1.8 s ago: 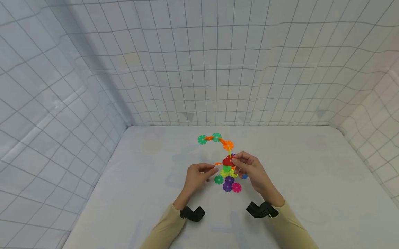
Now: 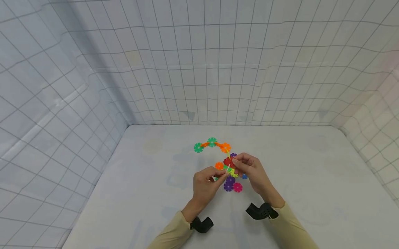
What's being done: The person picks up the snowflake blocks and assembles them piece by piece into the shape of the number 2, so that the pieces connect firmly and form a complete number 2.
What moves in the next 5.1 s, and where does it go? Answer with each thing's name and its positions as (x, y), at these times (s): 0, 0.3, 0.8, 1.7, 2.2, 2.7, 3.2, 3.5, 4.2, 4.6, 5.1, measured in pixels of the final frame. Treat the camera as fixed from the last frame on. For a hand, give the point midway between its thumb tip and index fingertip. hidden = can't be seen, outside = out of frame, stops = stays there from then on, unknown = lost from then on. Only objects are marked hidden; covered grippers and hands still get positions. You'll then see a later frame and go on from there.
curved chain of multicolored snowflake blocks: (226, 148) (224, 148) (222, 149) (216, 149) (218, 150) (223, 146) (226, 143) stops
green snowflake block: (221, 180) (221, 180) (221, 180) (221, 180) (221, 180) (221, 180) (221, 180) (219, 182) (220, 180) (226, 172) (227, 172)
left hand: (221, 173) (222, 174) (221, 171) (216, 171) (216, 170) (213, 170) (215, 179) (215, 181) (213, 178) (217, 174) (218, 174)
right hand: (227, 162) (227, 161) (225, 162) (222, 170) (221, 171) (225, 168) (226, 165) stops

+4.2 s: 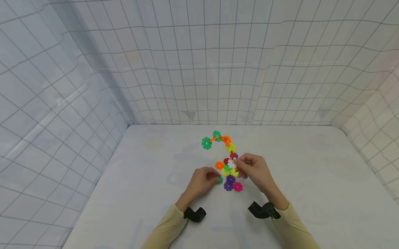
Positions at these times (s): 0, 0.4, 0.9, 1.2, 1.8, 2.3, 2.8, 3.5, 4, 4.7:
curved chain of multicolored snowflake blocks: (228, 141) (228, 140) (227, 141) (226, 143) (228, 146) (227, 147) (226, 147) (217, 140) (224, 137) (226, 133)
white snowflake block: (232, 163) (233, 162) (230, 163) (228, 164) (231, 166) (231, 168) (230, 167) (222, 158) (229, 154) (231, 151)
green snowflake block: (220, 180) (226, 171) (227, 171) (228, 172) (231, 175) (231, 176) (230, 176) (220, 166) (227, 162) (229, 159)
left hand: (214, 178) (217, 173) (218, 174) (219, 174) (222, 177) (222, 177) (221, 175) (212, 166) (217, 168) (223, 185)
right hand: (229, 164) (229, 163) (227, 164) (225, 166) (229, 169) (229, 169) (227, 170) (218, 169) (223, 163) (226, 160)

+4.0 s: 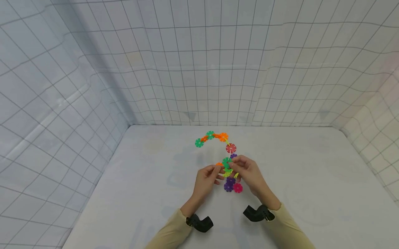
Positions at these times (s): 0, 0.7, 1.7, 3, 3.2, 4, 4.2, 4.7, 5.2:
purple snowflake block: (228, 187) (227, 187) (224, 169) (223, 168) (223, 169) (225, 171) stops
left hand: (217, 168) (223, 186) (216, 169) (215, 172) (215, 173) (219, 177) stops

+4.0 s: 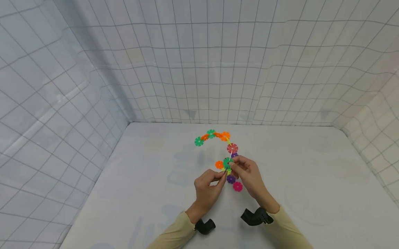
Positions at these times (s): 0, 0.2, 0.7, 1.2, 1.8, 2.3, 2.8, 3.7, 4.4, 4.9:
curved chain of multicolored snowflake blocks: (225, 136) (225, 137) (228, 137) (225, 137) (228, 135) (232, 133) (229, 134) (234, 132) (234, 131) (239, 126)
white snowflake block: (231, 155) (230, 156) (231, 156) (229, 157) (231, 155) (232, 153) (231, 153) (236, 149) (237, 149) (241, 146)
green snowflake block: (228, 163) (228, 164) (227, 163) (226, 165) (227, 162) (227, 159) (227, 160) (233, 156) (233, 156) (236, 152)
purple snowflake block: (225, 170) (225, 171) (224, 170) (224, 171) (226, 169) (225, 166) (225, 166) (231, 163) (231, 163) (234, 161)
purple snowflake block: (231, 179) (231, 179) (231, 179) (231, 179) (231, 179) (231, 179) (231, 179) (231, 179) (225, 175) (226, 170)
right hand: (223, 164) (223, 165) (222, 165) (221, 166) (223, 164) (223, 163) (222, 163) (229, 159) (228, 159) (232, 157)

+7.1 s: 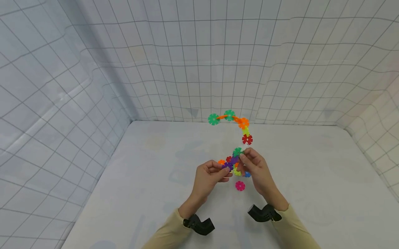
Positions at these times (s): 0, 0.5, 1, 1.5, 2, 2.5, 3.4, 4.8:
curved chain of multicolored snowflake blocks: (244, 123) (242, 124) (239, 127) (240, 129) (239, 126) (233, 123) (253, 116) (246, 118)
white snowflake block: (244, 146) (242, 147) (240, 149) (240, 149) (239, 147) (235, 143) (254, 135) (249, 137)
green snowflake block: (238, 152) (237, 153) (235, 156) (236, 155) (234, 153) (231, 150) (250, 141) (245, 143)
purple snowflake block: (234, 160) (234, 161) (232, 163) (232, 162) (231, 160) (228, 157) (246, 148) (241, 150)
purple snowflake block: (228, 167) (228, 167) (228, 169) (229, 168) (227, 167) (224, 165) (242, 155) (237, 156)
pink snowflake block: (240, 186) (240, 186) (240, 186) (240, 186) (240, 186) (240, 186) (241, 187) (226, 166)
left hand: (220, 170) (220, 168) (220, 169) (221, 168) (219, 165) (216, 163) (237, 181) (218, 165)
right hand: (234, 157) (232, 158) (229, 161) (230, 159) (229, 159) (221, 169) (238, 156) (233, 158)

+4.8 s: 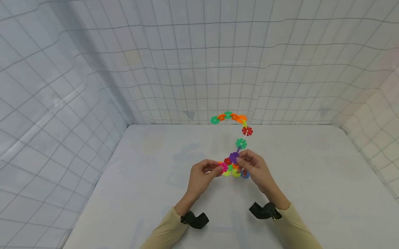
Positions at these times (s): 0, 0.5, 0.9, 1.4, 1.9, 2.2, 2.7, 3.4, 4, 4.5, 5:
purple snowflake block: (238, 151) (235, 153) (233, 155) (234, 157) (234, 158) (233, 156) (235, 153) (243, 147) stops
pink snowflake block: (223, 167) (224, 168) (224, 168) (225, 170) (226, 172) (225, 169) (226, 166) (237, 162) (239, 165) stops
orange snowflake block: (219, 163) (219, 163) (219, 163) (219, 163) (219, 163) (219, 163) (219, 163) (219, 163) (215, 169) (214, 175) (225, 174)
left hand: (215, 167) (216, 170) (216, 173) (218, 175) (220, 175) (219, 174) (216, 170) (213, 161) (212, 169) (208, 172) (217, 174)
right hand: (230, 159) (226, 163) (225, 165) (226, 167) (226, 168) (225, 166) (227, 163) (234, 157) stops

